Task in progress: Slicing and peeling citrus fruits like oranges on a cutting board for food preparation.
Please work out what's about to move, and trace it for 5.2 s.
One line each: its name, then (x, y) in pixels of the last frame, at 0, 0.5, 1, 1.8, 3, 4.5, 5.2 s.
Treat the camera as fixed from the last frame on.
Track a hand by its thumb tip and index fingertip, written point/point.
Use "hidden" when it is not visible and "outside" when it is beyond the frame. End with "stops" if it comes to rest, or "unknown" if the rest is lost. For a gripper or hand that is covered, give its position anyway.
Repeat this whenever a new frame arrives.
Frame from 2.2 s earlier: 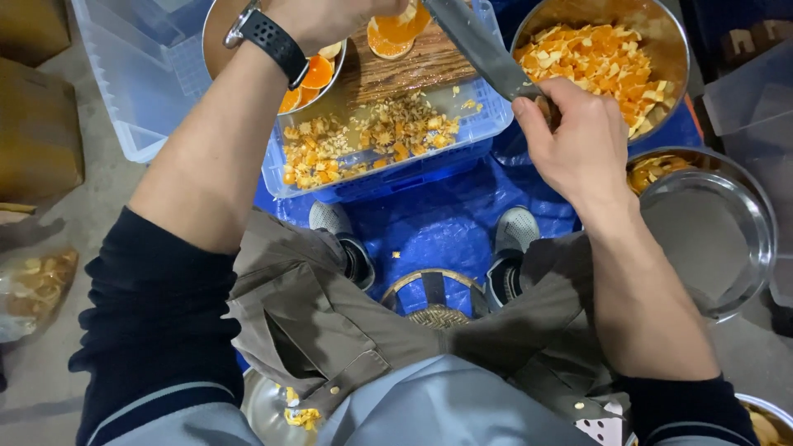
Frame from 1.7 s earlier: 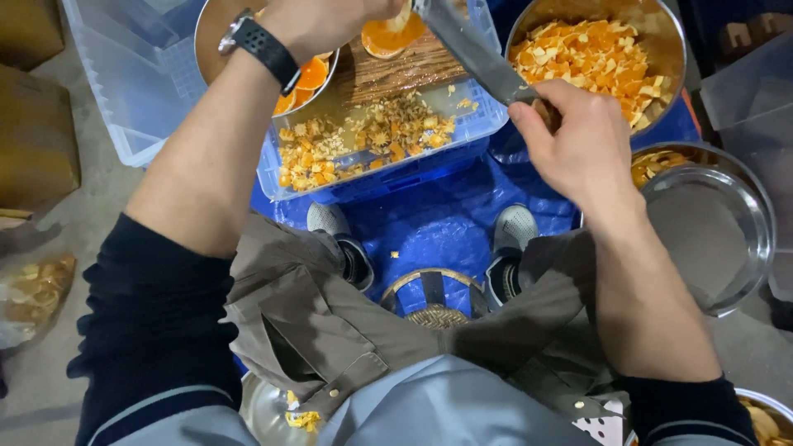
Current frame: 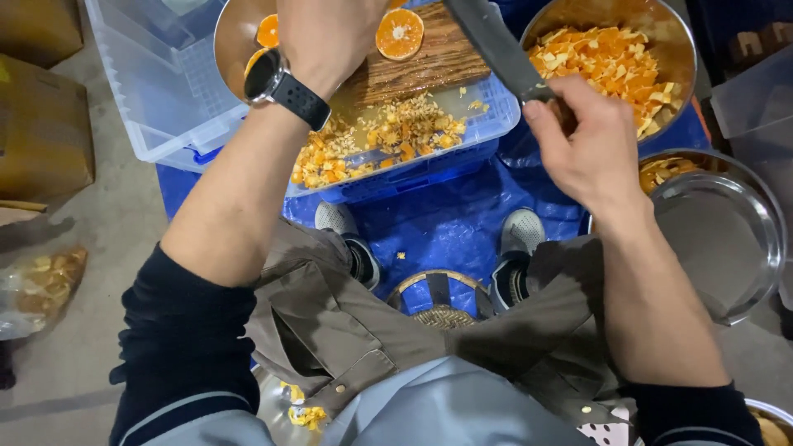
kitchen knife: (502, 55) (495, 59) (491, 60) (504, 71) (471, 115) (469, 111) (484, 103)
thick peeled orange slice: (395, 2) (410, 21) (399, 26) (383, 34) hidden (404, 104) (389, 69)
left hand: outside (397, 7)/(382, 7) unknown
right hand: (532, 103)/(539, 100) (526, 107)/(532, 102) (542, 105)/(547, 99) (541, 113)/(553, 124) (504, 147)/(507, 159) (503, 139)/(509, 137) (512, 131)/(523, 120)

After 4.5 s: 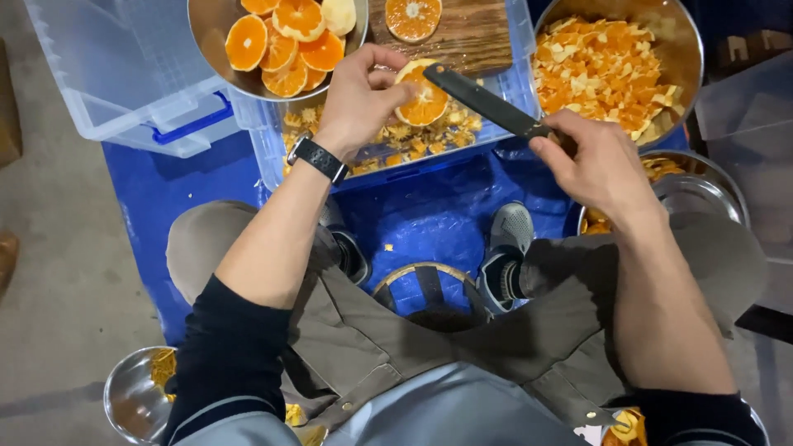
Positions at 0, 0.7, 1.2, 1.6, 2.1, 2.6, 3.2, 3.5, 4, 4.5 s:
kitchen knife: (498, 109) (515, 101) (504, 71) (497, 77) (526, 72) (530, 71) (503, 86) (502, 102) (511, 95) (516, 85)
thick peeled orange slice: (421, 94) (412, 54) (334, 42) (277, 33) (266, 32) stops
thick peeled orange slice: (413, 15) (413, 15) (413, 15) (413, 15) (438, 18) (437, 49) (423, 73) (429, 73) (430, 59) (429, 52)
left hand: (417, 85)/(403, 69) (408, 57)/(401, 34) unknown
right hand: (535, 144)/(539, 141) (545, 136)/(555, 124) (530, 110)/(545, 110) (518, 119)/(532, 117) (549, 115)/(564, 100) (559, 113)/(563, 114) (551, 116)/(554, 109) (549, 125)/(552, 115) (547, 122)/(550, 114) (558, 119)/(558, 108)

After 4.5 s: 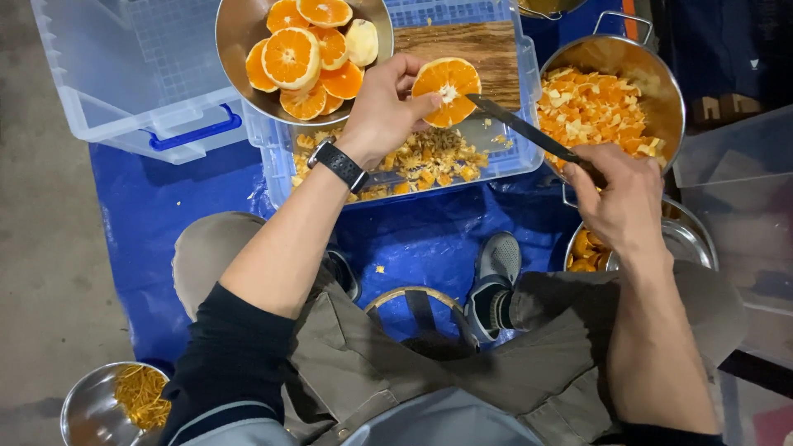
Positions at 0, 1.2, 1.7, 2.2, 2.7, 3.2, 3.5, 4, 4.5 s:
kitchen knife: (528, 131) (511, 142) (525, 165) (517, 150) (513, 145) (518, 137) (511, 135) (540, 116) (512, 133)
thick peeled orange slice: (446, 92) (450, 95) (448, 82) (452, 76) (463, 91) (456, 90) (458, 92) (442, 78) (447, 63)
left hand: (440, 98)/(434, 80) (445, 96)/(440, 80) (443, 84)/(438, 70) (452, 81)/(437, 60) (452, 103)/(451, 75) (449, 111)/(444, 89) (456, 114)/(448, 86) (443, 83)/(427, 78) (443, 70)/(426, 67)
right hand: (566, 167)/(566, 155) (554, 169)/(557, 163) (543, 183)/(545, 169) (559, 180)/(553, 179) (526, 175)/(524, 193) (528, 169)/(528, 183) (525, 167)/(525, 170) (563, 169)/(560, 161) (546, 179)/(549, 169)

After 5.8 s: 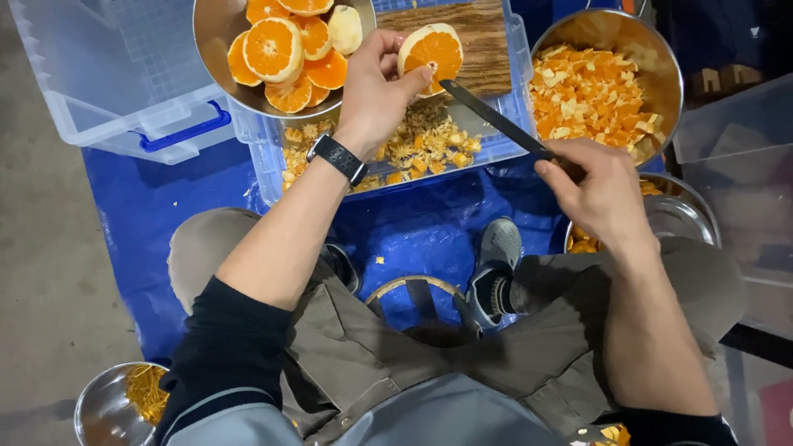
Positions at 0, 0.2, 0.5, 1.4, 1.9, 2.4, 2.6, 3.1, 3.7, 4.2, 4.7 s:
kitchen knife: (501, 124) (508, 142) (513, 142) (534, 132) (544, 140) (530, 133) (517, 139) (499, 113) (534, 74) (488, 108) (476, 118)
thick peeled orange slice: (430, 58) (431, 60) (425, 58) hidden hidden (382, 5) (322, 46) (325, 83) stops
peeled orange: hidden hidden hidden hidden hidden hidden hidden outside outside (440, 73) (432, 78)
right hand: (539, 163)/(545, 144) (530, 167)/(533, 149) (540, 172)/(540, 150) (573, 177)/(577, 142) (583, 185)/(586, 145) (571, 179)/(572, 145) (563, 180)/(557, 155) (541, 150)/(541, 124) (547, 124)/(547, 114) (502, 164)/(506, 153) (491, 162)/(486, 162)

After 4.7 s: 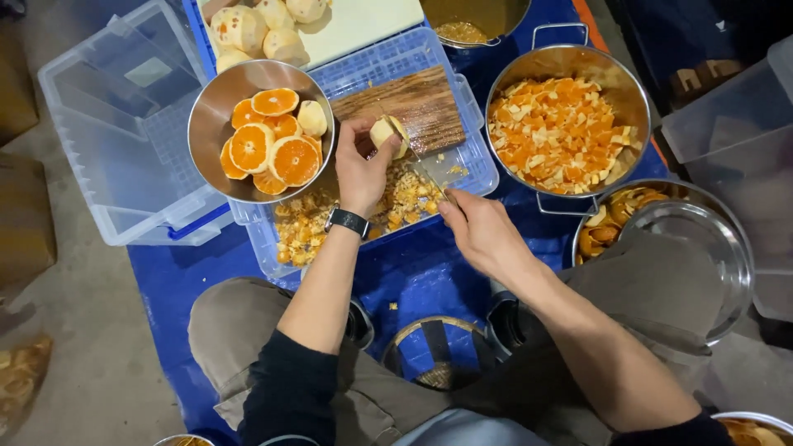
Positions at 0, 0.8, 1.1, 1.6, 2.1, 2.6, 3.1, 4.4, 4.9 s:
kitchen knife: (424, 167) (417, 164) (413, 165) (442, 190) (477, 167) (480, 158) (501, 150) (451, 214) (470, 182)
peeled orange: (389, 136) (387, 134) (387, 136) (383, 137) (387, 128) (366, 131) stops
small orange end slice: hidden hidden (400, 129) (427, 133) (427, 133) (427, 133) (437, 130) (379, 202) (378, 203)
left hand: (396, 136)/(373, 121) (390, 133)/(370, 120) (391, 132)/(369, 119) (384, 131)/(363, 118) (394, 134)/(369, 120) (403, 165)/(347, 144) (430, 150)/(425, 114) (378, 213)/(372, 193) (376, 209)/(373, 188)
right hand: (443, 204)/(444, 203) (427, 188)/(435, 211) (421, 187)/(432, 210) (456, 225)/(465, 245) (495, 202)/(493, 227) (503, 200)/(500, 228) (510, 205)/(518, 197) (484, 258)/(482, 249) (483, 221)/(493, 213)

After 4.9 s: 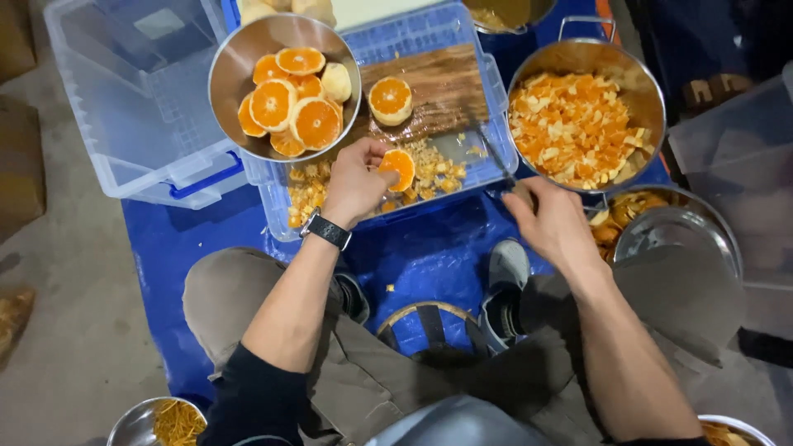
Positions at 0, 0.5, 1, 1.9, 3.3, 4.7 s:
kitchen knife: (493, 155) (476, 152) (480, 154) (466, 142) (445, 119) (440, 133)
peeled orange: (390, 100) (390, 100) (390, 100) (429, 96) (423, 94) (419, 98)
small orange end slice: (395, 170) (318, 101) (249, 68) stops
left hand: (395, 173)/(394, 153) (322, 115)/(315, 85) (392, 97)/(392, 32) (434, 100)/(425, 77) (423, 90)/(409, 77) (420, 93)/(405, 82)
right hand: (503, 195)/(511, 188) (501, 202)/(509, 179) (501, 198)/(509, 182) (486, 190)/(487, 190) (444, 141)/(456, 163) (442, 163)/(455, 186)

